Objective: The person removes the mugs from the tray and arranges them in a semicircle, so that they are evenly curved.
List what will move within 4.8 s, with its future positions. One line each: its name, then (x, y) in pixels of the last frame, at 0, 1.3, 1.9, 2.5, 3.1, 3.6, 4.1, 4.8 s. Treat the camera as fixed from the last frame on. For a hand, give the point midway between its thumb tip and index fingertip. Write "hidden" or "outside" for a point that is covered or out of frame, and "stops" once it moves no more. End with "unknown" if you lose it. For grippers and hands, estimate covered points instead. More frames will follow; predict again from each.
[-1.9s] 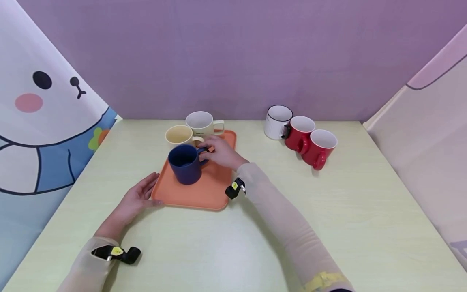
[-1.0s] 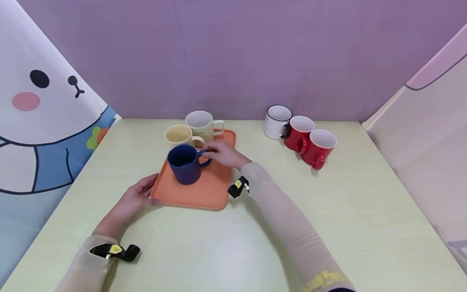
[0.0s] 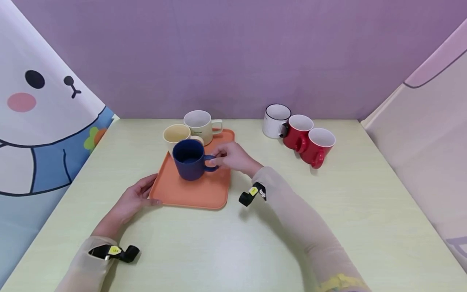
dark blue mug: (190, 159) (241, 159) (260, 164) (285, 165) (303, 165) (308, 165) (312, 164) (313, 163)
right hand: (208, 162) (261, 164) (281, 172) (307, 173) (325, 174) (330, 174) (333, 171) (334, 168)

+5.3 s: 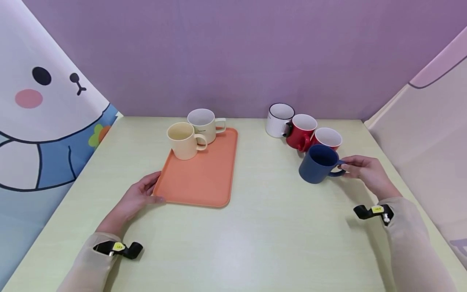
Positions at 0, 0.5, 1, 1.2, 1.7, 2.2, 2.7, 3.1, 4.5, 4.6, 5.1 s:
right hand: (339, 164) (343, 159) (345, 159) (345, 157) (347, 145) (325, 136) (292, 136) (270, 138) (212, 149) (210, 148) (201, 138)

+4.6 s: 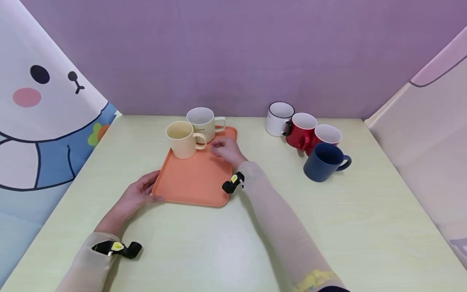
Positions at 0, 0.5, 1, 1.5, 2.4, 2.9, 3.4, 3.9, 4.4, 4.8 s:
pale yellow mug: (181, 140) (181, 140) (181, 140) (180, 140) (190, 137) (206, 136) (227, 138) (243, 141) (261, 147) (276, 153)
right hand: (209, 147) (200, 137) (200, 138) (200, 142) (210, 139) (226, 140) (248, 142) (265, 146) (283, 153) (298, 160)

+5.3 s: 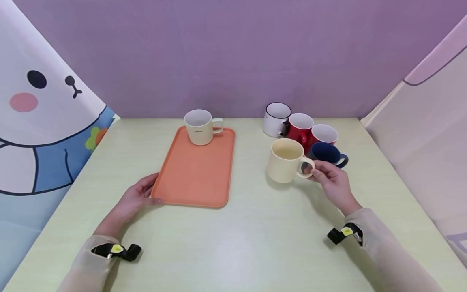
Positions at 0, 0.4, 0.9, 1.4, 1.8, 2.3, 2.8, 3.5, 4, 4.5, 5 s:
pale yellow mug: (285, 161) (296, 168) (303, 175) (306, 178) stops
right hand: (309, 169) (322, 177) (328, 183) (331, 185) (331, 185) (332, 186) (343, 173) (328, 145) (301, 135) (271, 131) (245, 125)

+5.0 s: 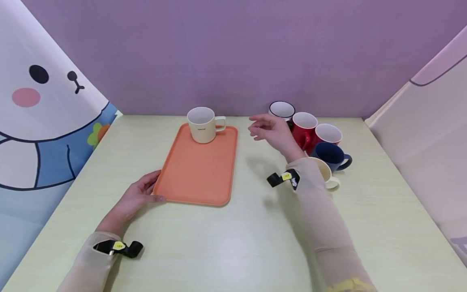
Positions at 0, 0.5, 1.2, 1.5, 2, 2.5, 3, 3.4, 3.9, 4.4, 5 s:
cream mug with square handle: (201, 125) (201, 125) (201, 125) (202, 124) (201, 126) (198, 129) (196, 130) (197, 131) (198, 131) (207, 124) (223, 121)
right hand: (248, 124) (236, 122) (226, 120) (223, 118) (220, 123) (214, 137) (207, 141) (203, 142) (205, 142) (212, 135) (226, 132)

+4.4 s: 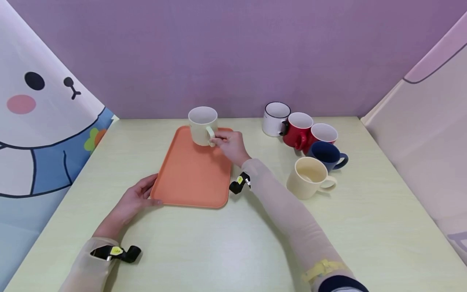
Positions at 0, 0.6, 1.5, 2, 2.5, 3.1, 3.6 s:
cream mug with square handle: (203, 126) (219, 122) (239, 122) (247, 123) (251, 124) stops
right hand: (208, 137) (222, 134) (238, 134) (243, 134) (247, 134) (250, 134) (252, 135)

